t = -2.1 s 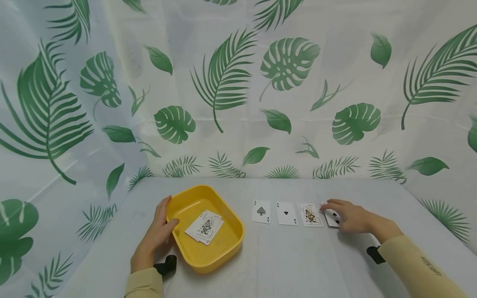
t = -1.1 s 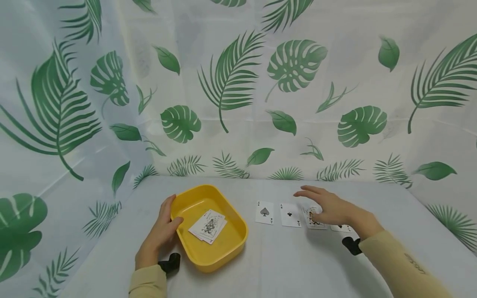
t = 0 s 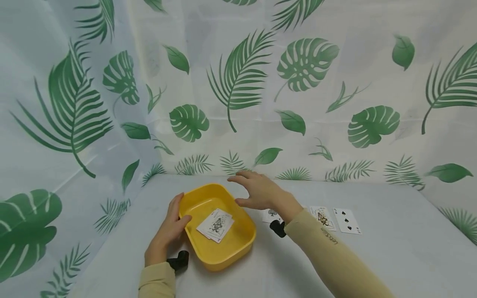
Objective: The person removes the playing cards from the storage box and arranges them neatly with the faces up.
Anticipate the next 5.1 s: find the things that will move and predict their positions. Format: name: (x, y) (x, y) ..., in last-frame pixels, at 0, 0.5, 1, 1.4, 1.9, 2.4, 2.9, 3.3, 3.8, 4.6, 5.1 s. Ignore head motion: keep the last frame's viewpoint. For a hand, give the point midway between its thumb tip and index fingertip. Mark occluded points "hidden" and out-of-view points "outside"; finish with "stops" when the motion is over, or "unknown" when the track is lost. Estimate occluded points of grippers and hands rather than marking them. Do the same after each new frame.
black-and-white joker card: (218, 224) (218, 224) (215, 226) (213, 226) (210, 222) (208, 216) (214, 208) (238, 204) (270, 212) (275, 246) (273, 249)
right hand: (240, 191) (212, 204) (216, 219) (218, 223) (216, 221) (212, 216) (215, 215) (238, 212) (269, 220) (274, 250) (271, 249)

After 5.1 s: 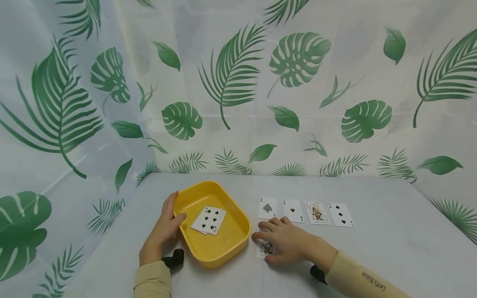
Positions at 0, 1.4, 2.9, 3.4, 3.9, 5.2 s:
black-and-white joker card: (267, 246) (257, 250) stops
right hand: (266, 245) (234, 197) (212, 222) (212, 218) stops

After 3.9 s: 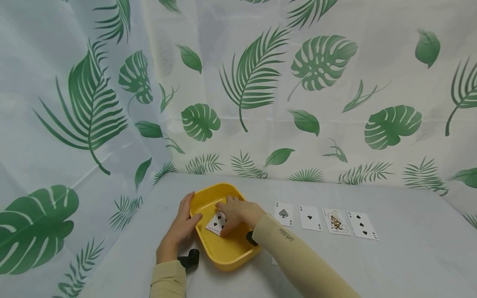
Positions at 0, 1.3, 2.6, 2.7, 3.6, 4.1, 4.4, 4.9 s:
six of spades card: (220, 223) (219, 223) (248, 213) (255, 214) (309, 240) (315, 254) (317, 255) (320, 254)
right hand: (226, 219) (224, 219) (249, 219) (255, 220) (306, 240) (312, 252) (312, 254) (313, 244)

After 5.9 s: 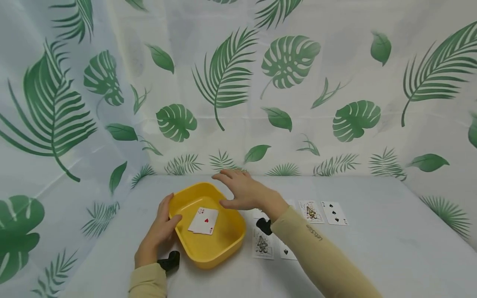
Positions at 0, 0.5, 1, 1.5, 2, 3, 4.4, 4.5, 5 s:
ace of hearts card: (206, 221) (206, 221) (205, 223) (203, 224) (203, 221) (260, 219) (318, 242) stops
right hand: (223, 190) (196, 205) (202, 221) (206, 222) (205, 218) (258, 224) (318, 246) stops

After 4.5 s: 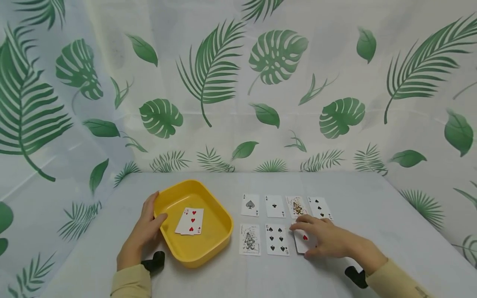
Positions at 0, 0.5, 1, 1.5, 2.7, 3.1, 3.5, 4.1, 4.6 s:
right hand: (304, 242) (303, 244) (304, 230) (297, 208) (184, 194) (174, 211) (181, 224) (188, 220) (192, 223)

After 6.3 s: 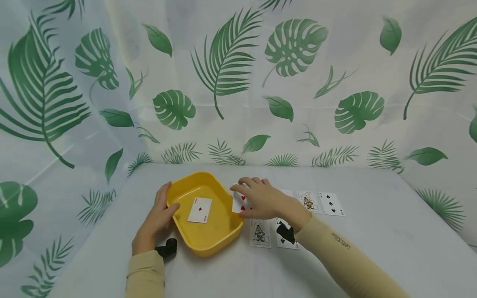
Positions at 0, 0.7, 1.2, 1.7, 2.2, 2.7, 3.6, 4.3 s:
three of hearts card: (242, 201) (296, 219) (327, 231) (341, 236) (343, 238) stops
right hand: (242, 202) (296, 219) (326, 234) (339, 240) (341, 243) (339, 236) (303, 194) (229, 179)

